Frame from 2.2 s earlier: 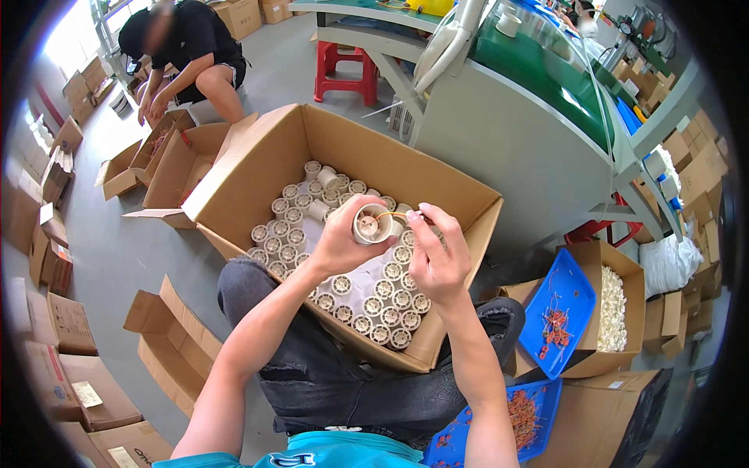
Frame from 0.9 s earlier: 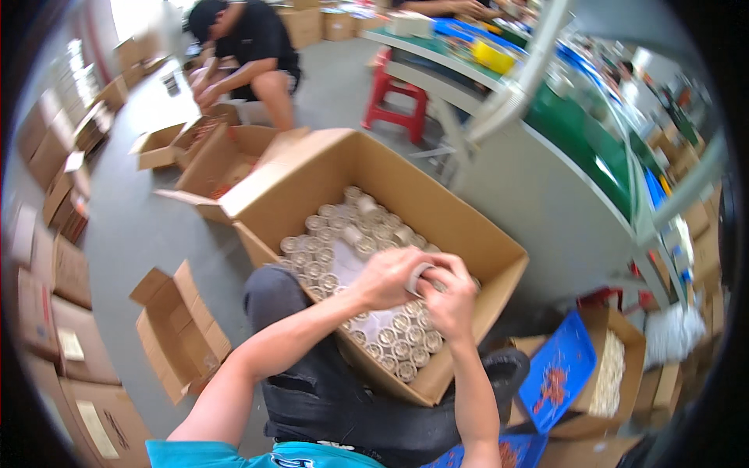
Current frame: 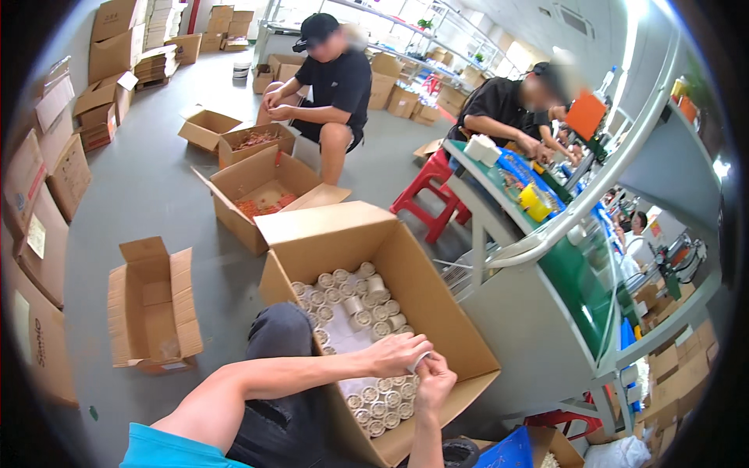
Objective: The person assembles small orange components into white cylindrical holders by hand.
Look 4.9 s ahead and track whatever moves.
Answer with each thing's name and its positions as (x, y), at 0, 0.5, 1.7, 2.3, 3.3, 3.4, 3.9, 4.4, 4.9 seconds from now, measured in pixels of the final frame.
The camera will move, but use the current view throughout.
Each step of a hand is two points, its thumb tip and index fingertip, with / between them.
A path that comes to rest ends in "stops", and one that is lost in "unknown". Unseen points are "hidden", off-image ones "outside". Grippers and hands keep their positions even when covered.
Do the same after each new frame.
white cylindrical holder: (419, 362) (422, 361) (426, 359) (427, 366) (583, 250) (579, 252) stops
white cylindrical holder: hidden hidden hidden hidden hidden hidden hidden (428, 344) (426, 365)
left hand: (410, 368)/(427, 351) (418, 361)/(426, 351) (427, 371)/(440, 348) (419, 372)/(436, 354) (318, 363)/(330, 346) (316, 358)/(326, 341) (315, 359)/(328, 352) (423, 353)/(441, 335) (422, 376)/(433, 356)
right hand: (416, 361)/(418, 356) (420, 361)/(420, 354) (426, 362)/(430, 352) (422, 364)/(423, 358) (575, 248)/(595, 247) (573, 254)/(595, 249) (536, 445)/(557, 436) outside outside

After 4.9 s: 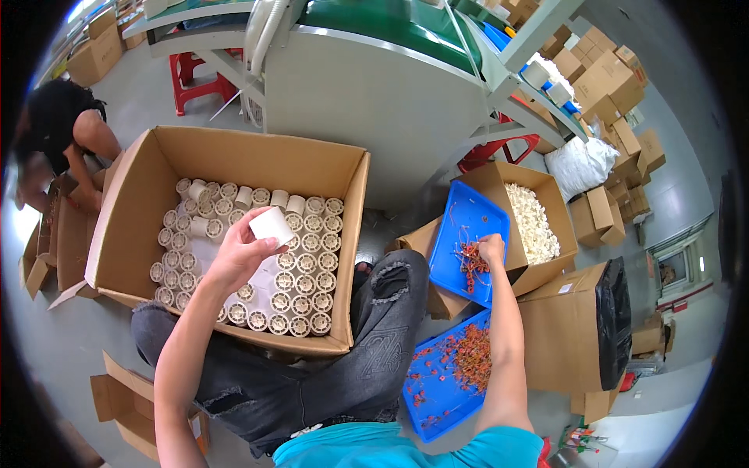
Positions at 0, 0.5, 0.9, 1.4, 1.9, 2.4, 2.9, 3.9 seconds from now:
white cylindrical holder: (272, 228) (242, 253) (207, 259) (209, 246) (211, 228) (214, 231) (228, 250) (234, 256)
small orange wired component: (479, 243) (407, 225) (276, 194) (288, 208) (282, 219) (283, 214) hidden hidden
left hand: (274, 245)/(274, 211) (298, 260)/(285, 217) (276, 259)/(254, 227) (270, 259)/(257, 231) (258, 228)/(230, 196) (259, 231)/(235, 198) (273, 245)/(262, 219) (270, 251)/(267, 228)
right hand: (475, 244)/(480, 241) (522, 215)/(527, 212) (281, 194)/(276, 180) (296, 208)/(291, 195) (284, 224)/(280, 209) (280, 224)/(276, 205) (264, 243)/(256, 231) (264, 248)/(254, 237)

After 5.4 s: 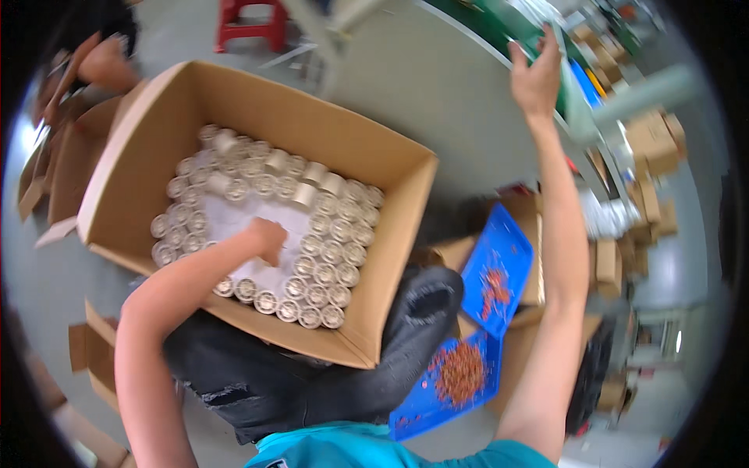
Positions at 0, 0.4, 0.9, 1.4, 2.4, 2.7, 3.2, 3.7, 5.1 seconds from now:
white cylindrical holder: hidden (496, 29) (496, 29) (496, 29) (483, 18) outside outside stops
white cylindrical holder: hidden (353, 219) (322, 229) (335, 242) (323, 220) (298, 201) (300, 196) (310, 208) (285, 189)
small orange wired component: hidden hidden (497, 281) (547, 228) hidden hidden hidden (345, 188) (382, 213)
left hand: (273, 269)/(274, 247) (353, 220)/(357, 208) (339, 232)/(336, 223) (355, 256)/(356, 237) (355, 237)/(341, 221) (310, 203)/(324, 189) (325, 218)/(320, 188) (334, 231)/(317, 195) (295, 200)/(287, 164)
right hand: (517, 45)/(547, 32) (514, 285)/(515, 282) (498, 279)/(501, 280) (551, 235)/(554, 230) (482, 17)/(502, 2) outside (336, 150)/(333, 138) (343, 192)/(343, 179) (402, 208)/(386, 203)

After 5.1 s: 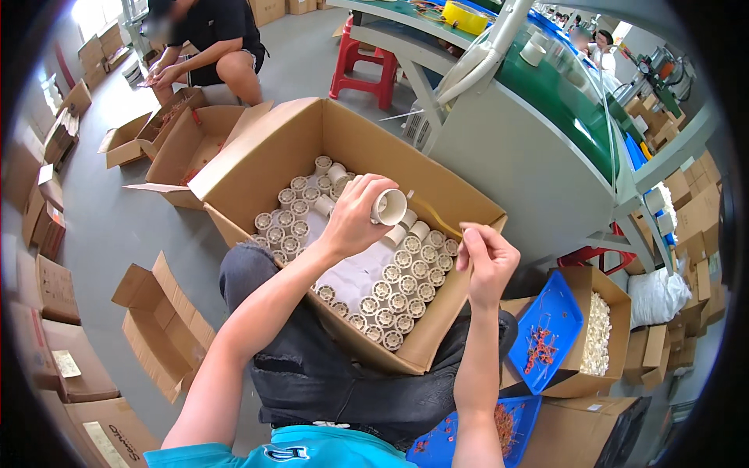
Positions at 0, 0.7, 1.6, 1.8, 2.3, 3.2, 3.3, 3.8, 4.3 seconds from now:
white cylindrical holder: (389, 207) (386, 216) (400, 231) (405, 237) (406, 246) (395, 251) (400, 248) (530, 158) (529, 54)
small orange wired component: (456, 233) (417, 245) (417, 234) (413, 238) hidden hidden hidden hidden hidden
left hand: (393, 219)/(395, 188) (394, 224)/(397, 194) (404, 243)/(410, 210) (407, 251)/(415, 218) (408, 263)/(418, 232) (400, 269)/(410, 238) (402, 268)/(412, 231) (395, 298)/(401, 256) (396, 319)/(397, 272)
right hand: (471, 230)/(460, 227) (426, 241)/(424, 241) (413, 241)/(418, 226) (413, 244)/(418, 230) (409, 249)/(408, 235) (400, 252)/(397, 241) (405, 251)/(402, 238) (540, 154)/(543, 151) (519, 54)/(550, 47)

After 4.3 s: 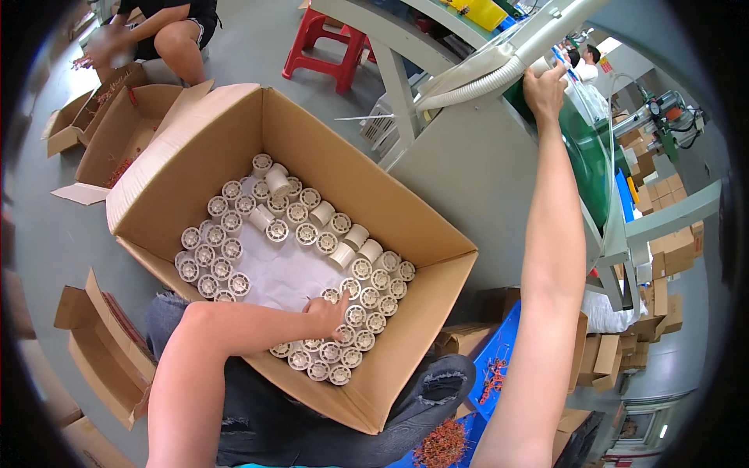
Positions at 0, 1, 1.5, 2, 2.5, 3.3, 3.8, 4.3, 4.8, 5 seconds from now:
white cylindrical holder: (540, 68) (556, 70) stops
white cylindrical holder: hidden (311, 301) (372, 337) (355, 319) (323, 301) (311, 305) (332, 298) (332, 296) (342, 313) (340, 314)
small orange wired component: hidden (498, 366) (522, 375) (524, 319) (371, 266) (376, 279) (383, 293) (376, 297) hidden hidden
left hand: (341, 344)/(342, 291) (318, 304)/(313, 264) (374, 346)/(386, 316) (369, 321)/(376, 286) (340, 317)/(350, 285) (319, 341)/(333, 302) (348, 309)/(350, 271) (347, 308)/(348, 264) (342, 317)/(358, 281) (344, 315)/(356, 284)
right hand: (523, 63)/(559, 63) (503, 370)/(506, 363) (534, 369)/(536, 364) (527, 324)/(528, 315) (379, 272)/(375, 252) (389, 279)/(387, 262) (389, 298)/(398, 285) (373, 304)/(379, 293) (342, 311)/(343, 300) (341, 314)/(341, 300)

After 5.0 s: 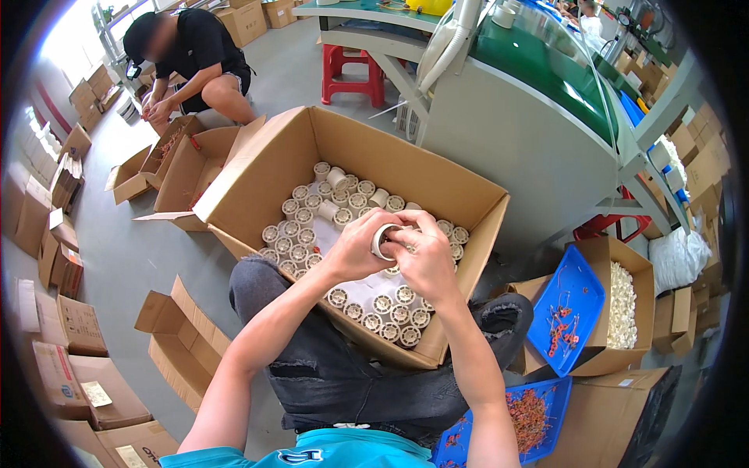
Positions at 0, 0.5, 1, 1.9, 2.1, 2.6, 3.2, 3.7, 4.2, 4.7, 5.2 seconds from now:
white cylindrical holder: (387, 242) (384, 249) (383, 250) (512, 118) (546, 45) hidden hidden (503, 24) stops
white cylindrical holder: hidden hidden hidden hidden hidden hidden (380, 203) (399, 205) (387, 228) (391, 233) (381, 233)
small orange wired component: hidden hidden hidden (482, 138) (530, 66) hidden hidden hidden hidden hidden hidden
small orange wired component: (316, 249) (316, 249) (316, 249) hidden hidden hidden hidden (437, 198) (421, 211) (418, 205) (425, 207)
left hand: (397, 256)/(399, 222) (391, 259)/(395, 233) (392, 264)/(394, 239) (323, 277)/(333, 252) (318, 290)/(328, 271) (320, 291)/(327, 276) (366, 214)/(386, 198) (403, 205)/(413, 195) (399, 256)/(410, 215) (405, 263)/(403, 237) (390, 263)/(393, 232)
right hand: (390, 246)/(388, 234) (390, 250)/(384, 241) (391, 252)/(384, 246) (506, 106)/(509, 107) (512, 30)/(543, 34) (517, 30)/(553, 25) (397, 198)/(389, 201) (431, 199)/(432, 183) (415, 217)/(422, 193) (421, 213)/(420, 195) (436, 207)/(433, 198)

